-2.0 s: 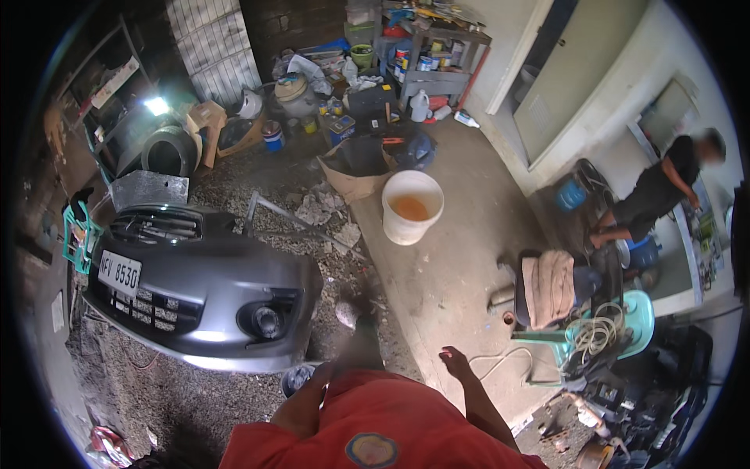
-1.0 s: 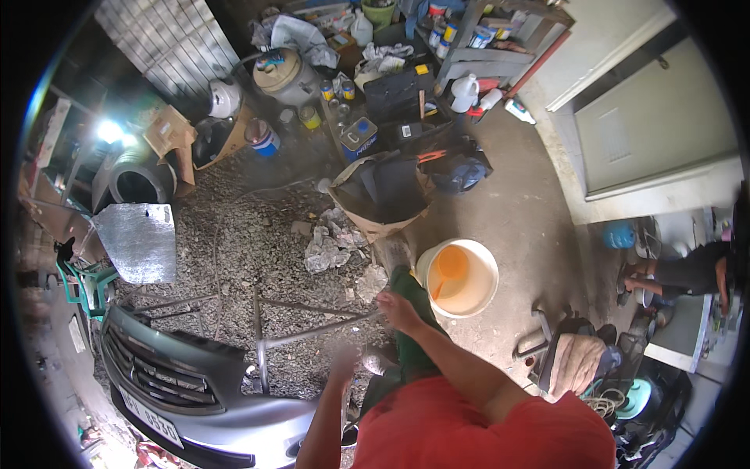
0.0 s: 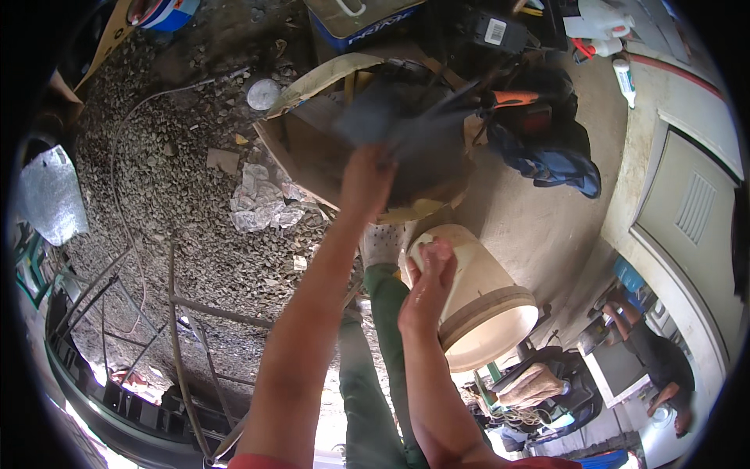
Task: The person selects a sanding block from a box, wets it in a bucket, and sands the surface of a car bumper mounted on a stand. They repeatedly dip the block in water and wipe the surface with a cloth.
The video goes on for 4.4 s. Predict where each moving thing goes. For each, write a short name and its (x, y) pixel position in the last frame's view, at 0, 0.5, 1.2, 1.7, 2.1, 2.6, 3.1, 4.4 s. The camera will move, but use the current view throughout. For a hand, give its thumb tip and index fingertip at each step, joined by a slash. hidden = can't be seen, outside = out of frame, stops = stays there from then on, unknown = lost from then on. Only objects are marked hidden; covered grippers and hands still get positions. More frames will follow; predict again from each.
small folded yellow-backed sandpaper piece: hidden hidden hidden hidden hidden hidden (308, 214) (376, 236)
large black sandpaper sheet with tan printed back: hidden (457, 176) (414, 172) (447, 181) (438, 170) (441, 174) (383, 148) (383, 148)
dark blue-grey sandpaper sheet: (381, 121) (403, 182) hidden hidden hidden hidden (367, 124) (370, 123)
left hand: (386, 164)/(385, 145) (394, 243)/(411, 221) (355, 146)/(331, 139) (371, 149)/(359, 143) (342, 144)/(334, 147) (366, 160)/(363, 152) (291, 213)/(296, 205) (351, 121)/(333, 109)
right hand: (431, 248)/(438, 238) (432, 238)/(436, 228) (435, 237)/(434, 231) (431, 232)/(431, 219) (418, 233)/(423, 219) (423, 235)/(433, 222) (393, 242)/(429, 220) (396, 246)/(396, 232)

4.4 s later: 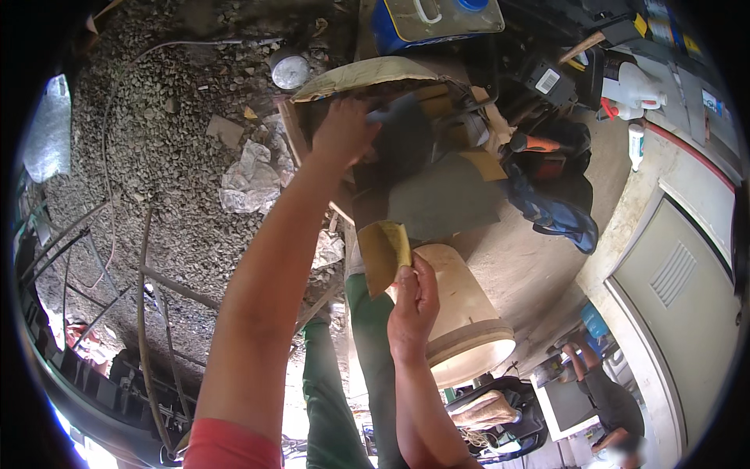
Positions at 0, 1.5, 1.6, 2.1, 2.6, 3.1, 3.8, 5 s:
small folded yellow-backed sandpaper piece: (384, 256) (420, 244) (419, 243) (425, 251) (394, 253) (405, 248) (417, 233) hidden
rolled yellow sandpaper: hidden (360, 124) (355, 127) (380, 159) (379, 175) (377, 182) (321, 245) (389, 291)
large black sandpaper sheet with tan printed back: (445, 197) (445, 197) (445, 197) (445, 197) (468, 221) (465, 211) stops
dark blue-grey sandpaper sheet: (402, 135) hidden hidden hidden hidden (417, 136) stops
left hand: (378, 125)/(361, 107) (370, 132)/(355, 136) (372, 131)/(347, 130) (390, 173)/(379, 153) (386, 181)/(380, 163) (395, 174)/(379, 164) (317, 209)/(336, 198) (355, 165)/(353, 148)
right hand: (405, 270)/(405, 255) (434, 268)/(432, 250) (435, 269)/(432, 250) (442, 275)/(441, 258) (418, 268)/(406, 251) (428, 268)/(425, 245) (438, 259)/(432, 245) (379, 283)/(391, 260)

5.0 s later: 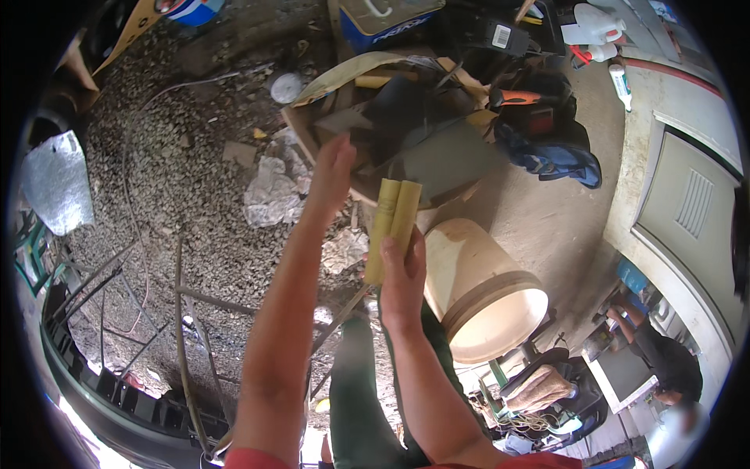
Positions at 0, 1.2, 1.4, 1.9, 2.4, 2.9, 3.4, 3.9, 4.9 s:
rolled yellow sandpaper: (393, 229) (426, 218) (426, 215) (419, 214) (435, 215) (438, 213) (426, 225) (411, 247) (376, 232)
dark blue-grey sandpaper sheet: (398, 108) hidden hidden hidden hidden hidden hidden hidden (386, 135)
folded newspaper: hidden (434, 110) (426, 111) (389, 112) (426, 107) (448, 119) (418, 110) (403, 133) (403, 133)
left hand: (350, 147)/(347, 137) (399, 150)/(401, 130) (394, 149)/(395, 136) (365, 136)/(366, 123) (385, 121)/(377, 115) (413, 142)/(404, 140) (355, 133)/(349, 122) (419, 160)/(401, 125) (340, 113)/(341, 93)
right hand: (389, 238)/(399, 220) (415, 233)/(439, 212) (415, 228)/(437, 208) (406, 224)/(429, 207) (419, 232)/(446, 210) (429, 226)/(450, 210) (411, 241)/(434, 223) (410, 263)/(437, 241) (401, 260)/(435, 231)

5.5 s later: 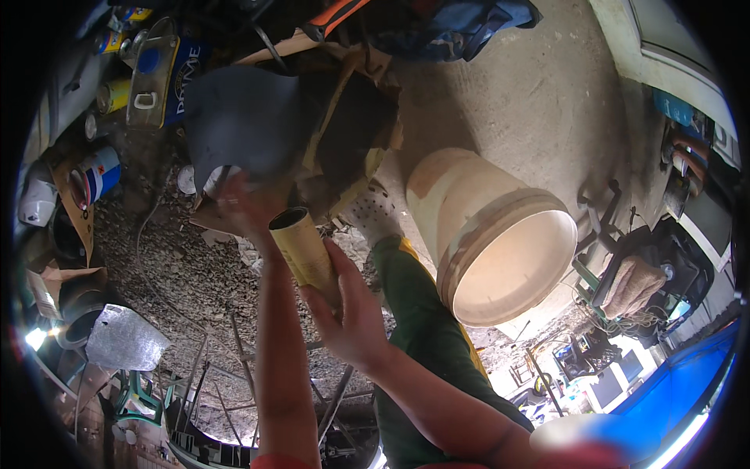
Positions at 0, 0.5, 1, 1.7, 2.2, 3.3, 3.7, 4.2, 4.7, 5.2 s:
small folded yellow-backed sandpaper piece: hidden hidden hidden hidden (387, 166) outside (398, 465) (409, 443) hidden hidden
rolled yellow sandpaper: (306, 256) (403, 227) (384, 216) (341, 174) (341, 174) hidden hidden hidden hidden hidden
dark blue-grey sandpaper sheet: (243, 121) (278, 135) (267, 150) (254, 164) stops
left hand: (269, 185)/(238, 174) (285, 190)/(279, 178) (207, 214)/(203, 209) (242, 224)/(218, 219) (328, 282)/(298, 267) outside outside (412, 442)/(416, 439) (432, 403)/(425, 389) (411, 437)/(414, 423)
right hand: (306, 291)/(332, 242) (414, 228)/(408, 223) (386, 223)/(385, 218) (387, 122)/(390, 119) (420, 157)/(420, 143) outside outside outside (545, 337)/(553, 330) (469, 325)/(479, 314)

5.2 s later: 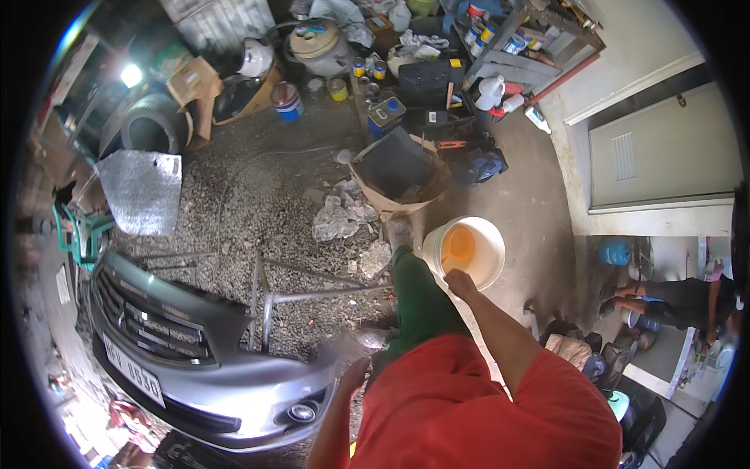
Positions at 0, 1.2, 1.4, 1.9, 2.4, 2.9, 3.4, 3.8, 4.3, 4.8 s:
large black sandpaper sheet with tan printed back: hidden (402, 156) (401, 172) (381, 365) (270, 395) (297, 434) (273, 420) (311, 447) outside outside
left hand: (368, 360)/(371, 359) (427, 257)/(410, 244) (411, 267)/(393, 255) (277, 393)/(309, 359) (279, 433)/(272, 417) (273, 464)/(262, 445) (242, 443)/(239, 406) (286, 442)/(284, 436) outside/(274, 466) outside/(270, 464)
right hand: (443, 279)/(448, 282) (405, 176)/(409, 178) (428, 186)/(436, 188) (430, 242)/(426, 246) (329, 385)/(298, 359) (350, 416)/(317, 404) (359, 399)/(315, 420) (322, 448)/(286, 401) (322, 454)/(315, 442) (323, 453)/(314, 439)

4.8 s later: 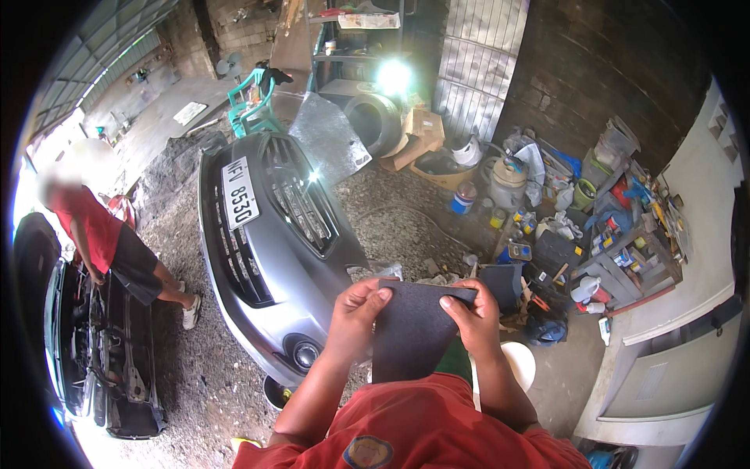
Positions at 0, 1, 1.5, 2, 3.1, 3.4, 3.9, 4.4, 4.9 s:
large black sandpaper sheet with tan printed back: (416, 326) (389, 327) (391, 323) (404, 314) (360, 284) (355, 277) (345, 273) (402, 287) (407, 317)
left hand: (384, 291)/(393, 282) (373, 281)/(382, 274) (366, 274)/(375, 272) (361, 267)/(366, 261) (307, 259)/(305, 254) (300, 256)/(303, 251) (269, 259)/(297, 242) (371, 283)/(370, 279) (382, 291)/(375, 264)
right hand: (443, 300)/(449, 287) (450, 286)/(441, 295) (438, 300)/(447, 316) (438, 303)/(445, 320) (416, 306)/(418, 315) (420, 303)/(409, 302) (420, 300)/(414, 303) (437, 283)/(440, 263) (433, 289)/(436, 287)

